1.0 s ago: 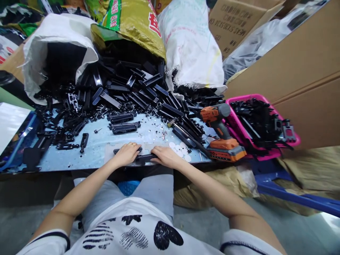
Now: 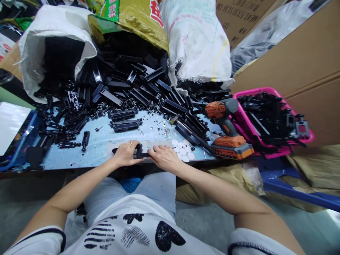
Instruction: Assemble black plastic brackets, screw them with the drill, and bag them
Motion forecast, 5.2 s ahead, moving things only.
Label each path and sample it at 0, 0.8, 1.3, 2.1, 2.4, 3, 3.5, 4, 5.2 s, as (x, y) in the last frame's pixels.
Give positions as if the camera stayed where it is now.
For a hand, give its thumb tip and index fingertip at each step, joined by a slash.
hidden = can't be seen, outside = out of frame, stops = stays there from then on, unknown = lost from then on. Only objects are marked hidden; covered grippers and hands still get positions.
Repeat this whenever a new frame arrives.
black plastic bracket body: (126, 149) (131, 148) (131, 148) (133, 148) (132, 147) (133, 195) (127, 155) (130, 155) (120, 134)
long black plastic arm: (149, 154) (153, 150) (156, 148) (156, 148) (157, 148) (157, 202) (147, 155) (146, 157) hidden
left hand: (143, 159)/(140, 145) (107, 128)/(109, 126) (113, 145)/(114, 147) (127, 154)/(130, 147) (140, 162)/(141, 146) (121, 184)/(131, 185) (128, 148)/(121, 154) (128, 148)/(123, 152) (89, 144)/(88, 138)
right hand: (149, 157)/(151, 153) (153, 144)/(154, 140) (154, 124)/(154, 122) (145, 150)/(143, 146) (148, 155)/(144, 146) (158, 192)/(155, 186) (135, 161)/(145, 150) (137, 164)/(146, 152) (161, 141)/(162, 138)

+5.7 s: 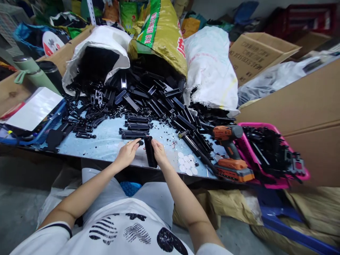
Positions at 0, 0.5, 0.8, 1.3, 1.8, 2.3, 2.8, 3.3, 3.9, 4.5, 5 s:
small black plastic link: (139, 143) (141, 146) (146, 144) hidden hidden hidden hidden hidden hidden hidden (133, 160)
black plastic bracket body: (150, 152) (152, 147) (153, 148) (149, 152) (145, 152) (144, 153) (134, 151) (133, 152) (135, 153) stops
long black plastic arm: hidden hidden hidden hidden hidden (145, 156) (158, 147) (156, 163) (158, 161) stops
left hand: (138, 144)/(141, 140) (144, 147)/(145, 141) (145, 145)/(150, 138) (142, 156)/(151, 151) (136, 152)/(144, 149) (148, 139)/(147, 138) (146, 155)/(148, 151) (149, 162)/(149, 152) (156, 162)/(155, 152) (164, 123)/(165, 123) (130, 143)/(129, 144)
right hand: (153, 139)/(147, 136) (147, 151)/(145, 139) (147, 152)/(148, 137) (202, 112)/(201, 113) (209, 109)/(211, 109) (158, 157)/(152, 155) (160, 154)/(160, 148) (153, 165)/(156, 162) (156, 161)/(157, 158) (208, 169)/(211, 167) (187, 161)/(187, 156)

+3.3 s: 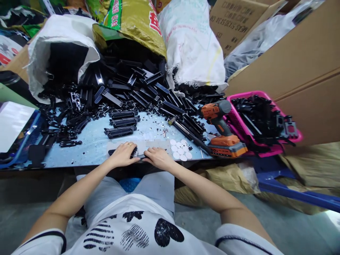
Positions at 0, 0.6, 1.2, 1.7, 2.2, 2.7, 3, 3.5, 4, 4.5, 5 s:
black plastic bracket body: (122, 151) (125, 151) (129, 150) (129, 150) (130, 149) (129, 150) (130, 150) (128, 150) (130, 149) (132, 149) (132, 148)
left hand: (138, 157)/(137, 148) (145, 157)/(143, 146) (149, 114)/(151, 114) (114, 143)/(114, 144) (113, 148)/(112, 150) (117, 150)/(114, 151) (120, 150)/(115, 145) (125, 160)/(121, 163) (124, 158)/(123, 160) (119, 152)/(120, 146) (132, 151)/(132, 145)
right hand: (143, 159)/(147, 156) (145, 155)/(148, 151) (199, 151)/(202, 148) (178, 148)/(178, 142) (175, 135)/(174, 134) (140, 145)/(141, 144) (140, 149)/(138, 149) (116, 158)/(110, 148) (121, 158)/(117, 148) (145, 156)/(142, 145) (147, 155)/(156, 149)

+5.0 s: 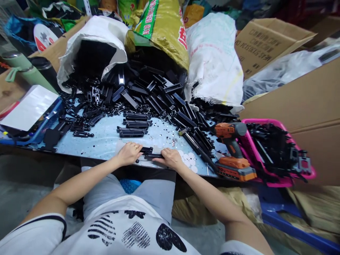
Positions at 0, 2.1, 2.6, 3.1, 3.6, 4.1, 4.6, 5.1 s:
black plastic bracket body: (141, 150) (130, 143) (130, 143) (130, 143) (124, 134) (123, 138) stops
small black plastic link: hidden hidden hidden hidden hidden hidden (106, 120) (138, 143)
black plastic bracket body: hidden hidden hidden hidden hidden hidden (152, 122) (149, 152)
right hand: (155, 160)/(164, 156) (173, 157)/(174, 154) (172, 156)/(172, 154) (155, 135)/(154, 133) (130, 116)/(132, 113) (154, 106)/(157, 101) (149, 127)/(150, 119) (147, 145)/(145, 135)

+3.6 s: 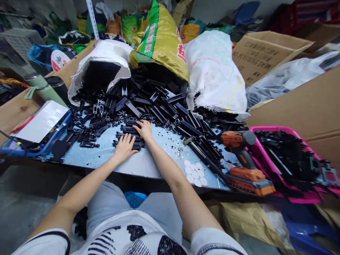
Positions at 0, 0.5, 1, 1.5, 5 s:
small black plastic link: hidden hidden (111, 131) (142, 155) hidden
black plastic bracket body: hidden hidden (156, 133) (153, 164) (151, 164)
left hand: (137, 152)/(134, 139) (102, 125)/(98, 122) (115, 134)/(111, 129) (143, 159)/(144, 149) (141, 164)/(145, 158)
right hand: (133, 127)/(136, 124) (157, 117)/(159, 112) (153, 137)/(154, 130) (151, 156)/(149, 146) unknown

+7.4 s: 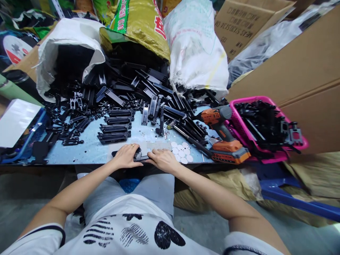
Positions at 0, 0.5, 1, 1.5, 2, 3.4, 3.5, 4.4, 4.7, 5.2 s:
black plastic bracket body: (126, 152) (125, 152) (126, 153) (131, 152) (131, 152) (130, 151) (131, 151) (131, 151) (131, 150) (134, 150)
long black plastic arm: (148, 158) (146, 157) (146, 155) (151, 154) (152, 153) (152, 152) (152, 152) (154, 153) (154, 153) (147, 157)
left hand: (143, 164)/(139, 150) (141, 162)/(137, 147) (141, 159)/(137, 151) (115, 109)/(117, 106) (116, 108)/(116, 105) (117, 149)/(116, 147) (120, 151)/(119, 147) (125, 162)/(121, 162) (126, 157)/(125, 160) (136, 157)/(135, 148)
right hand: (147, 161)/(151, 157) (146, 159)/(149, 155) (146, 156)/(149, 152) (148, 154)/(150, 149) (136, 104)/(134, 105) (143, 154)/(139, 149) (144, 158)/(139, 148) (122, 160)/(116, 150) (119, 155)/(114, 148) (146, 159)/(153, 151)

